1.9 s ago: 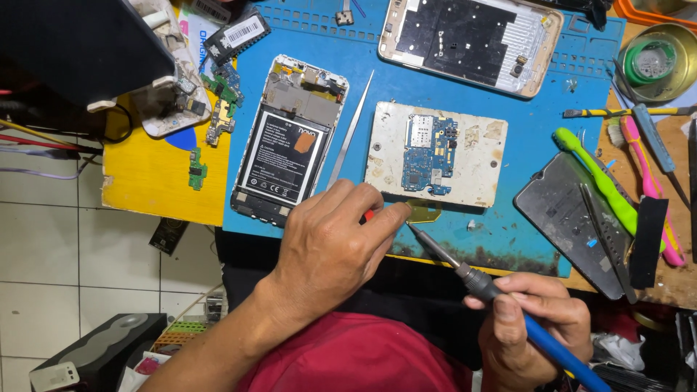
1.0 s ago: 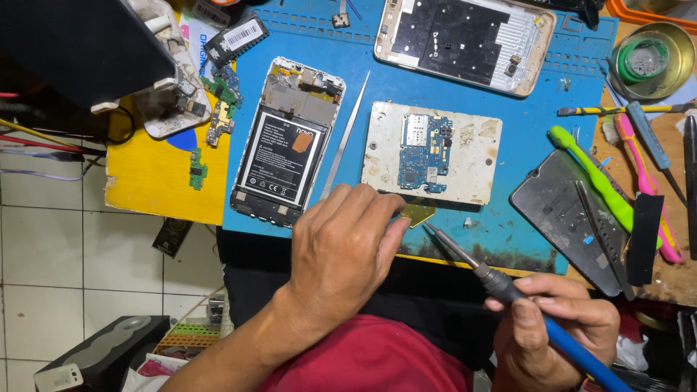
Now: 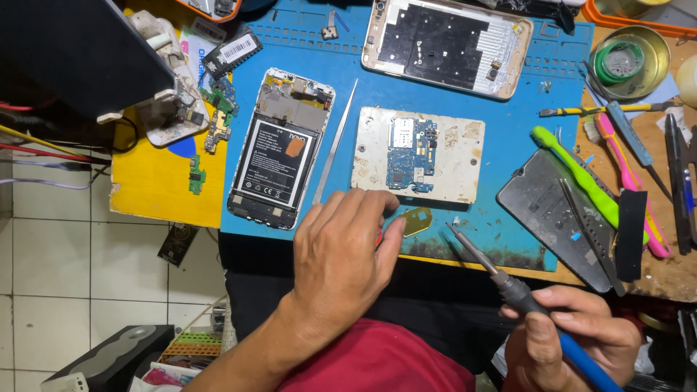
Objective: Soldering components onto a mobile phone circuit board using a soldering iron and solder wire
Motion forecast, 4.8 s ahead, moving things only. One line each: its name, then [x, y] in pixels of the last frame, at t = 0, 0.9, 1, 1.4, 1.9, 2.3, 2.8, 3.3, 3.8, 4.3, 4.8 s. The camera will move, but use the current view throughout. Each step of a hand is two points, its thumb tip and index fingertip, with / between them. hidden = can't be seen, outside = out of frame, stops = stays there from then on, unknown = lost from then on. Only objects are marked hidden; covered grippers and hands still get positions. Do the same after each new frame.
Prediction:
blue-handled soldering iron: [527, 306] [552, 312] [552, 312] [554, 312] [574, 303] [587, 276] [562, 240] [553, 236] [558, 237] [543, 243] [533, 253]
red solder wire spool: [378, 237] hidden hidden hidden hidden [339, 219] stops
thin gold metal plate: [414, 221] [418, 220] [418, 220] [417, 222] [444, 190] [456, 132] [464, 134] [466, 135] [470, 135] [479, 137] [485, 139]
left hand: [400, 220]/[391, 214] [417, 223]/[397, 216] [421, 225]/[397, 218] [426, 234]/[398, 221] [450, 194]/[440, 186] [445, 128]/[450, 134] [442, 125]/[446, 132] [441, 125]/[447, 132] [448, 126]/[456, 130] [454, 135]/[463, 136] [456, 144]/[471, 131]
right hand: [538, 314]/[569, 323] [570, 319]/[596, 334] [569, 319]/[597, 333] [573, 320]/[598, 333] [584, 312]/[618, 327] [562, 279]/[656, 287] [548, 232]/[606, 250] [543, 232]/[600, 247] [541, 236]/[605, 248] [517, 251]/[572, 261] [506, 261]/[545, 265]

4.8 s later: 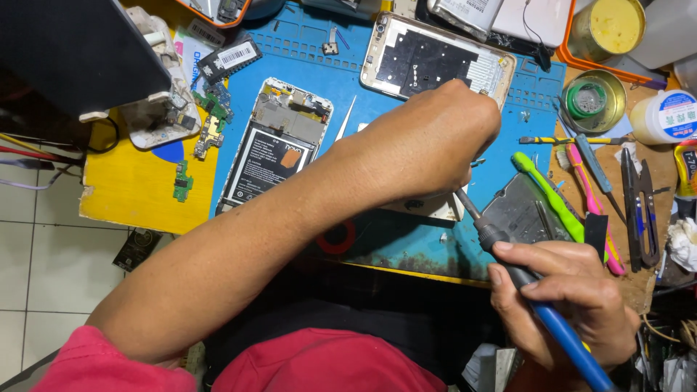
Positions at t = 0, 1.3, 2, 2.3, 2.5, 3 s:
blue-handled soldering iron: [519, 272] [517, 281] [586, 299] [573, 302] [566, 306] [531, 317]
thin gold metal plate: [476, 163] [459, 156] [437, 168] [429, 235] [433, 234] [419, 226]
left hand: [448, 167]/[463, 156] [438, 137]/[445, 153] [423, 181]/[454, 155] [427, 242]/[429, 237] [427, 239]/[431, 240] [412, 227]/[403, 234]
right hand: [494, 280]/[532, 284] [493, 286]/[530, 295] [593, 303]/[633, 320] [589, 310]/[622, 328] [582, 318]/[617, 333] [531, 328]/[573, 344]

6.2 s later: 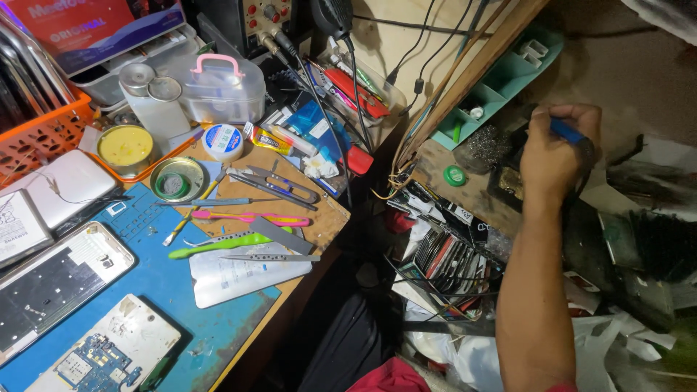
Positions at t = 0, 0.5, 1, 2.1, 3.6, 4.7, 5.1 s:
blue-handled soldering iron: [560, 127] [534, 149] stops
thin gold metal plate: [159, 370] [159, 370] [159, 370] [150, 373] stops
black card with gold pattern: hidden hidden hidden [235, 318] [194, 346] stops
right hand: [546, 109]/[555, 113] [527, 136]/[534, 130] [504, 148]/[509, 147] [219, 320]/[211, 318] [190, 352]/[181, 352] stops

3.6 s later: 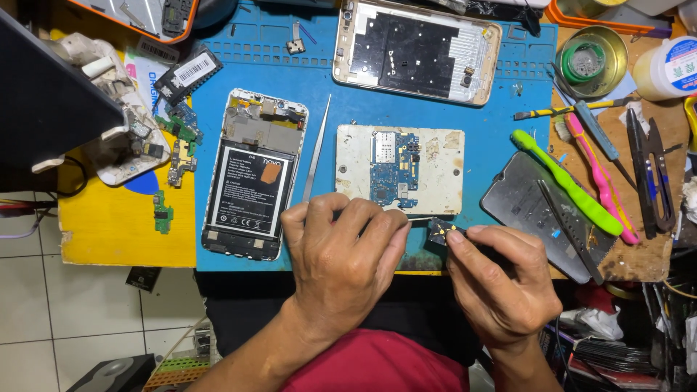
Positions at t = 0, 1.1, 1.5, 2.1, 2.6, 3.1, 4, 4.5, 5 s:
blue-handled soldering iron: outside outside outside outside outside outside outside outside [560, 342]
red solder wire spool: hidden hidden hidden hidden hidden hidden hidden [332, 243] [350, 287]
black card with gold pattern: [449, 235] [444, 236] [444, 238] [451, 233] [438, 236] [536, 218] [525, 243] stops
right hand: [451, 240]/[453, 236] [451, 242]/[451, 236] [451, 240]/[452, 239] [460, 239]/[463, 233] [444, 242]/[449, 236] [538, 225]/[545, 215] outside unknown

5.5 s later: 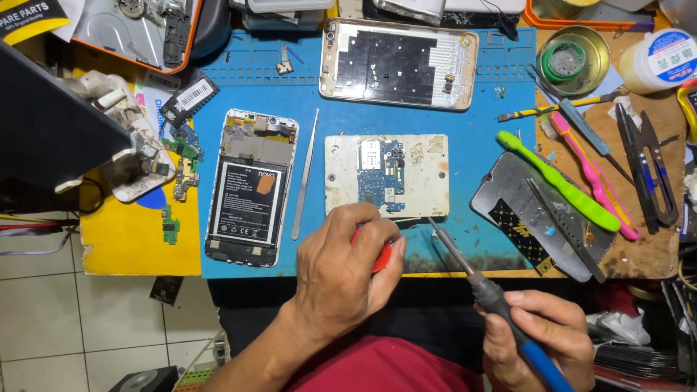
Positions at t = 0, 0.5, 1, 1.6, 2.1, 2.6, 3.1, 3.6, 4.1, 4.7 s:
blue-handled soldering iron: [499, 308] [499, 309] [519, 319] [547, 330] [517, 314] [500, 304] [490, 303] [489, 305] [481, 300] [516, 305]
red solder wire spool: [372, 250] [373, 245] hidden hidden [378, 229] [374, 236] [370, 242] [366, 249] [368, 255] [357, 269]
thin gold metal plate: [404, 221] [404, 230] [403, 231] [413, 236] [416, 225] [410, 223] [407, 222] [390, 224] [390, 223] [383, 248]
left hand: [401, 236]/[390, 232] [400, 230]/[391, 226] [393, 237]/[386, 232] [388, 238]/[382, 271] [370, 213]/[380, 233] [397, 218]/[379, 233] [394, 218]/[383, 233] [381, 225]/[368, 229] [390, 229]/[378, 227] [384, 249]/[366, 250]
right hand: [492, 316]/[521, 316] [498, 319]/[523, 319] [521, 329]/[547, 333] [556, 336]/[577, 343] [517, 323]/[541, 324] [499, 308]/[522, 311] [484, 306]/[509, 306] [486, 312]/[506, 310] [482, 305]/[504, 305] [521, 314]/[542, 316]

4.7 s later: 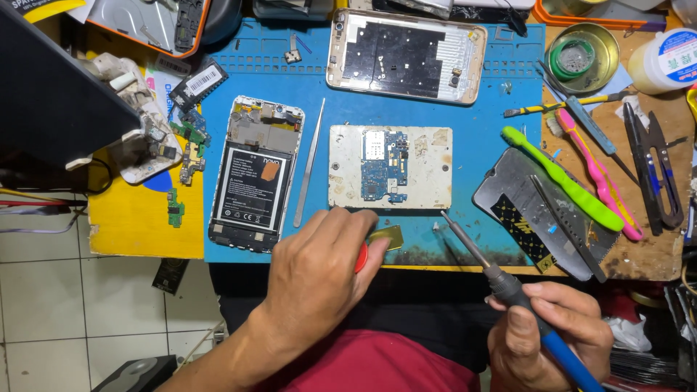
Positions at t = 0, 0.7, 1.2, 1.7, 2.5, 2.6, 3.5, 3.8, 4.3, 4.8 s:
blue-handled soldering iron: [516, 299] [517, 298] [501, 297] [498, 296] [493, 291] stops
red solder wire spool: [359, 258] [384, 235] [372, 236] [369, 247] [382, 239] [382, 239] [380, 238] [382, 238] [372, 242] [349, 229]
thin gold metal plate: [386, 238] [417, 212] [406, 214] [400, 215] hidden hidden hidden hidden [403, 213] [400, 216]
left hand: [386, 239]/[368, 239] [399, 208]/[390, 209] [396, 214]/[381, 204] [390, 226]/[380, 223] [406, 201]/[389, 218] [405, 201]/[390, 219] [403, 202]/[388, 221] [402, 202]/[387, 220] [396, 207]/[381, 225] [387, 211]/[383, 209]
right hand: [521, 309]/[542, 311] [520, 307]/[542, 311] [500, 300]/[526, 304] [499, 299]/[523, 302] [497, 294]/[518, 300] [496, 293]/[517, 299] [493, 294]/[515, 299] stops

